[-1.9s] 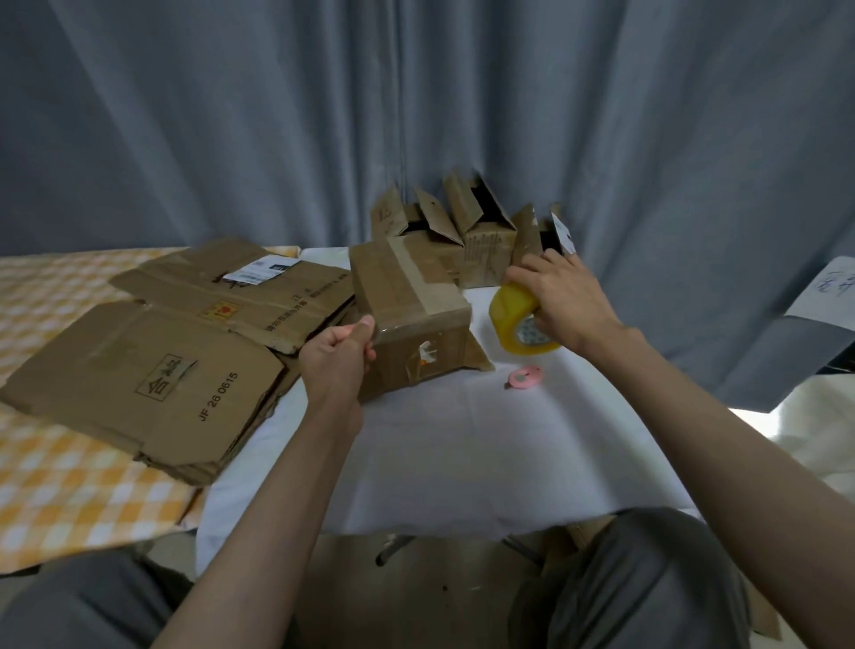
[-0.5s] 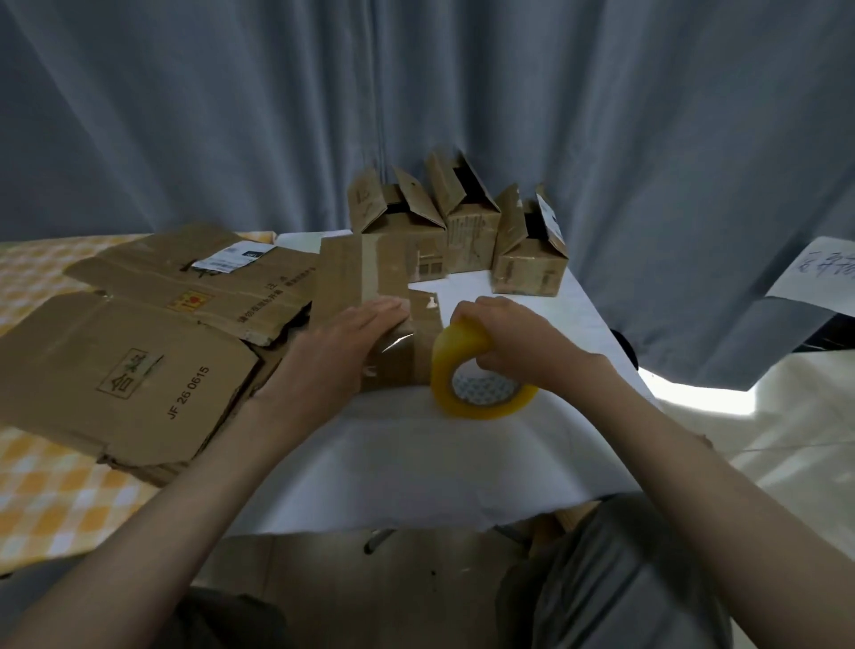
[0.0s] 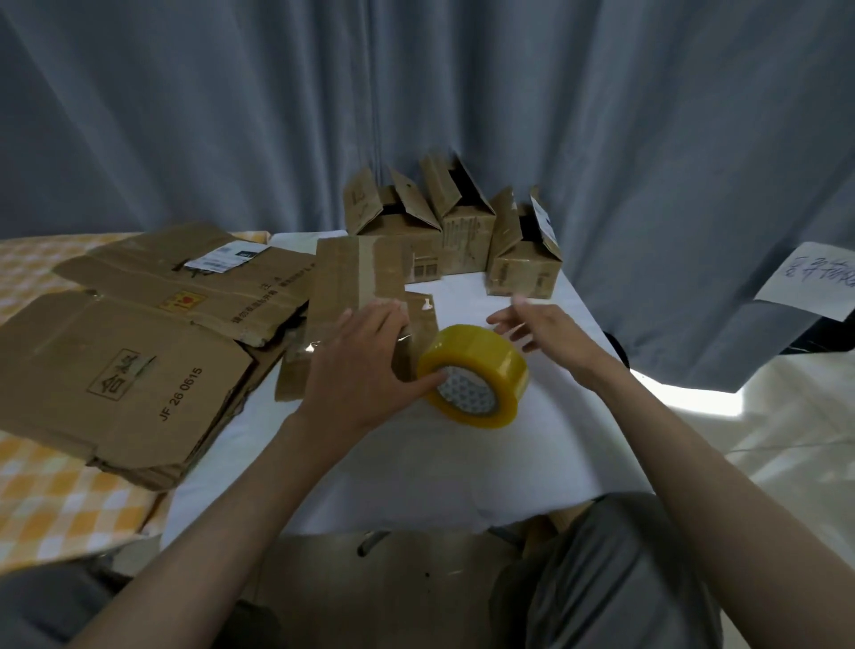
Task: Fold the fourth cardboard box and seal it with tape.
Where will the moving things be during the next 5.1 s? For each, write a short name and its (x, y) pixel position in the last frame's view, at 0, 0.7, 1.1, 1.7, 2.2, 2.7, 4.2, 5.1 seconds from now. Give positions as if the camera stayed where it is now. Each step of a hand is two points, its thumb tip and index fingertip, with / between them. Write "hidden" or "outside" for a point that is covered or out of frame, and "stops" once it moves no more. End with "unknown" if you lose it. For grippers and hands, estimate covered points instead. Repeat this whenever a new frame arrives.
yellow packing tape roll: (472, 376) (472, 376) (489, 348) (474, 338) (480, 333) (475, 341) (480, 347) (496, 348)
small pink box cutter: hidden (519, 321) (500, 284) (522, 315) (444, 371) (502, 402) stops
left hand: (446, 377)/(402, 318) (454, 360)/(401, 330) (445, 309)/(393, 313) (467, 310)/(409, 294) (463, 311)/(405, 294) (466, 315)/(408, 302) (434, 325)/(415, 316) (464, 311)/(446, 277)
right hand: (506, 299)/(489, 325) (523, 316)/(522, 325) (502, 279)/(496, 290) (521, 303)/(525, 318) (436, 360)/(444, 372) (499, 375)/(513, 378) (440, 318)/(430, 320) (472, 294)/(468, 298)

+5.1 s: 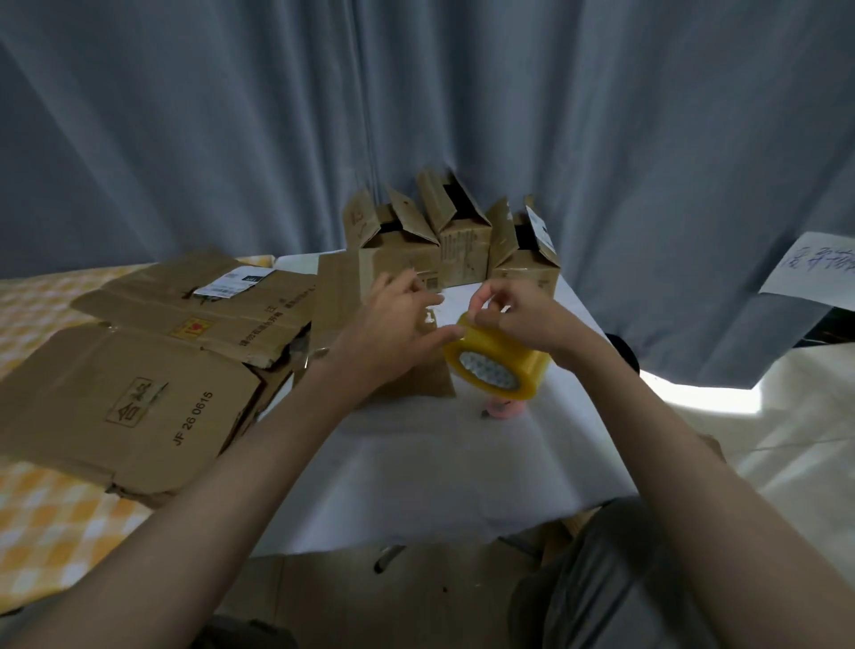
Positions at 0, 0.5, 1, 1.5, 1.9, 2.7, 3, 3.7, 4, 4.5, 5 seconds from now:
yellow packing tape roll: (496, 359) (496, 371) (504, 375) (506, 340) (500, 347) stops
left hand: (461, 323)/(443, 291) (477, 314)/(476, 317) (493, 307)/(485, 303) (405, 306)/(400, 298) (405, 344)/(378, 323) (360, 359)/(357, 335) (351, 369)/(331, 358) (340, 361)/(316, 346) (331, 380)/(333, 346) (327, 363)/(307, 365) (345, 325)/(316, 309)
right hand: (468, 307)/(465, 311) (487, 311)/(487, 281) (499, 331)/(504, 326) (489, 353)/(484, 335) (443, 321)/(444, 321) (416, 352)/(413, 347) (404, 360)/(406, 348) (405, 352)/(408, 347) (418, 352)/(419, 345) (409, 352)/(412, 344) (417, 325)/(407, 306)

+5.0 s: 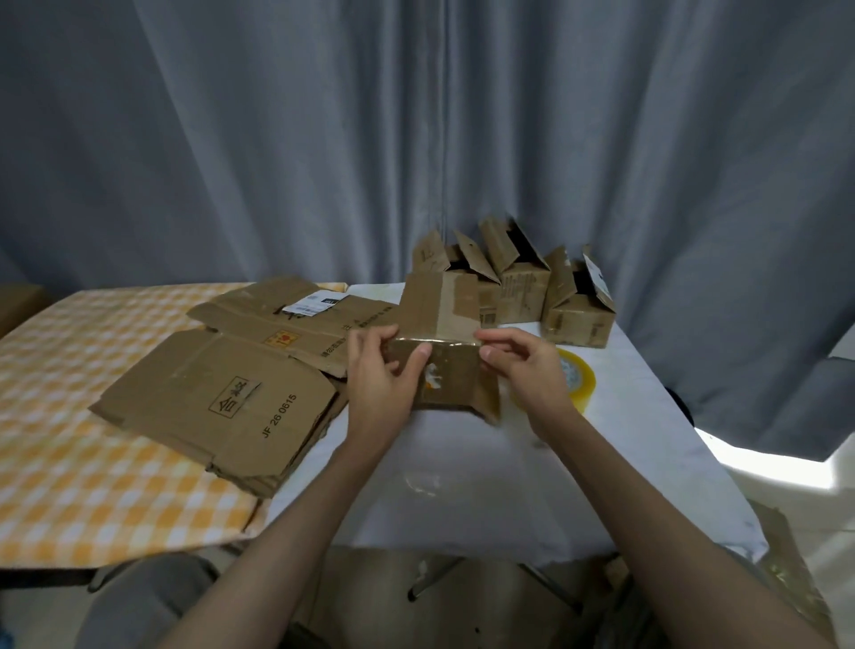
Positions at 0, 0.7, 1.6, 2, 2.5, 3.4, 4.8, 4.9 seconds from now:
brown cardboard box with shipping label: (438, 341) (431, 364) (428, 397) (433, 392) (436, 392) stops
yellow packing tape roll: (557, 384) (557, 384) (557, 384) (550, 384) (558, 359) (573, 367) (530, 452) (528, 455)
left hand: (426, 346)/(400, 330) (396, 341)/(355, 349) (361, 364)/(361, 346) (458, 351)/(468, 324) (495, 346)/(491, 338) (560, 331)/(555, 327) (491, 310)/(491, 314) (486, 314)/(483, 325)
right hand: (485, 353)/(477, 335) (489, 302)/(488, 303) (479, 367)/(499, 373) (530, 354)/(526, 361) (567, 383)/(570, 359) (584, 376)/(585, 363) (535, 390)/(528, 407) (532, 397)/(529, 413)

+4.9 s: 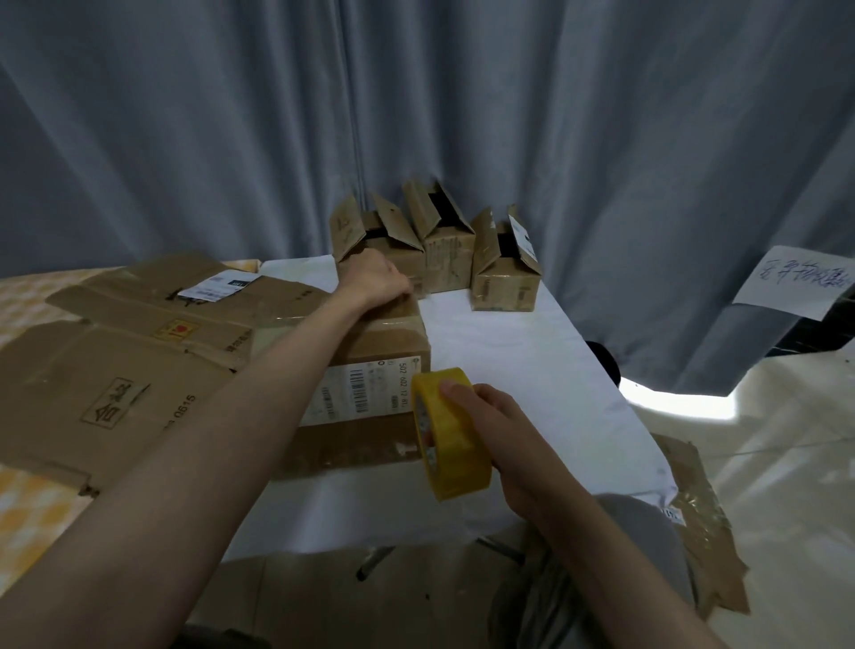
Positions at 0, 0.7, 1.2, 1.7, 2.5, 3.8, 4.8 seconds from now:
yellow packing tape roll: (450, 434) (447, 400) (449, 408) (450, 408) (449, 408) (450, 408) (480, 406)
small pink box cutter: hidden hidden (492, 402) (456, 337) (444, 339) (498, 379) hidden
left hand: (404, 286)/(402, 298) (443, 329)/(425, 307) (453, 364)/(422, 302) (455, 363)/(422, 304) (455, 361)/(423, 306) (458, 362)/(422, 304) (430, 331)/(427, 326)
right hand: (445, 375)/(446, 391) (445, 356)/(440, 365) (484, 407)/(486, 402) (452, 340)/(445, 327) (442, 339)/(430, 337) (492, 379)/(495, 379) (438, 350)/(451, 351)

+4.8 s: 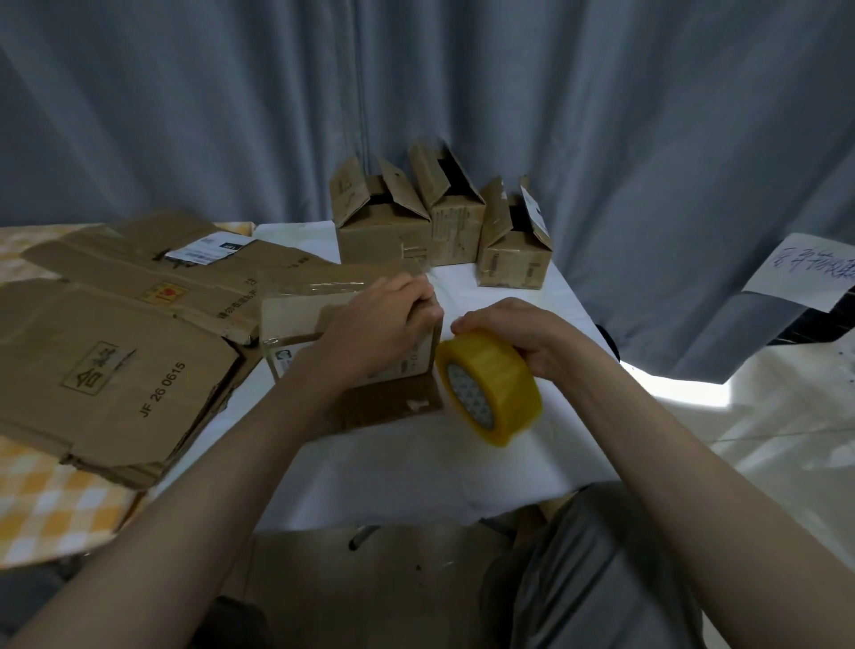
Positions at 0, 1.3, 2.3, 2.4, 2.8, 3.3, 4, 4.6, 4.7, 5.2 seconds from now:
yellow packing tape roll: (488, 387) (491, 387) (504, 382) (505, 380) (499, 377) (507, 382) (545, 377) (568, 379) stops
left hand: (437, 305)/(433, 300) (488, 340)/(490, 335) (499, 307)/(504, 309) (500, 300)/(506, 305) (491, 294)/(500, 295) (506, 309)/(508, 307) (497, 304)/(496, 282) (439, 307)/(430, 281) (439, 309)/(430, 283) (429, 288)/(436, 278)
right hand: (445, 326)/(458, 327) (493, 342)/(496, 319) (503, 359)/(498, 355) (507, 359)/(501, 343) (507, 358)/(510, 316) (513, 369)/(516, 335) (548, 368)/(567, 320) (497, 321)/(494, 325) (468, 296)/(462, 302) (436, 308)/(445, 314)

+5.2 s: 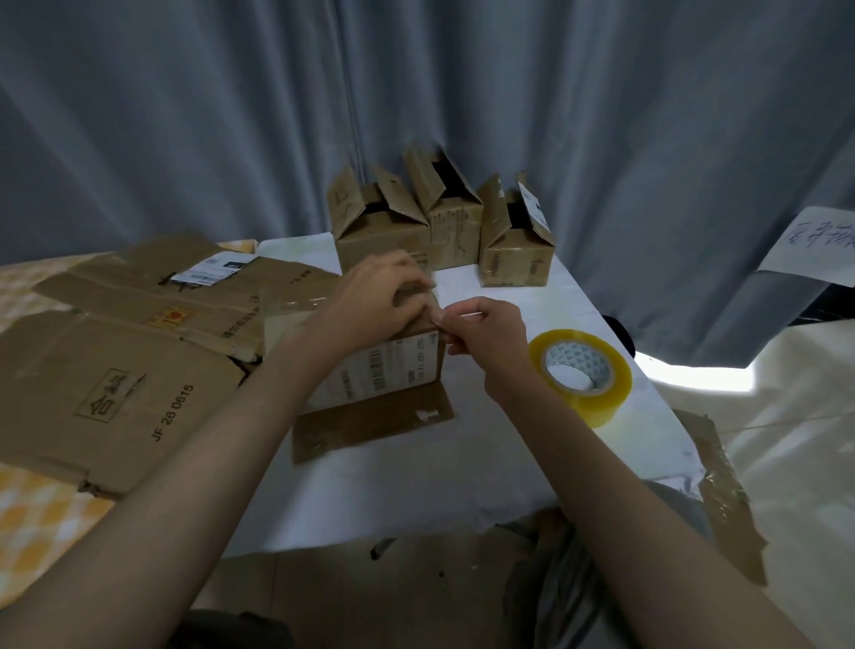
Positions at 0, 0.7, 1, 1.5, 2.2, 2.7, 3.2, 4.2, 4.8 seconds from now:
brown cardboard box with shipping label: (358, 357) (361, 353) (357, 353) (362, 352) (357, 351) (357, 339) (379, 276) (383, 358) (408, 325)
left hand: (429, 294)/(436, 283) (430, 279)/(426, 273) (429, 272)/(410, 274) (397, 278)/(390, 254) (299, 305)/(259, 275) (316, 273)/(282, 285) (321, 308)/(284, 286) (369, 354)/(357, 300) (421, 352)/(388, 296)
right hand: (438, 314)/(447, 319) (438, 311)/(444, 322) (436, 310)/(440, 319) (442, 308)/(442, 290) (408, 278)/(421, 255) (388, 266)/(429, 253) (455, 327)/(472, 285) (411, 310)/(431, 286) (416, 351)/(440, 292)

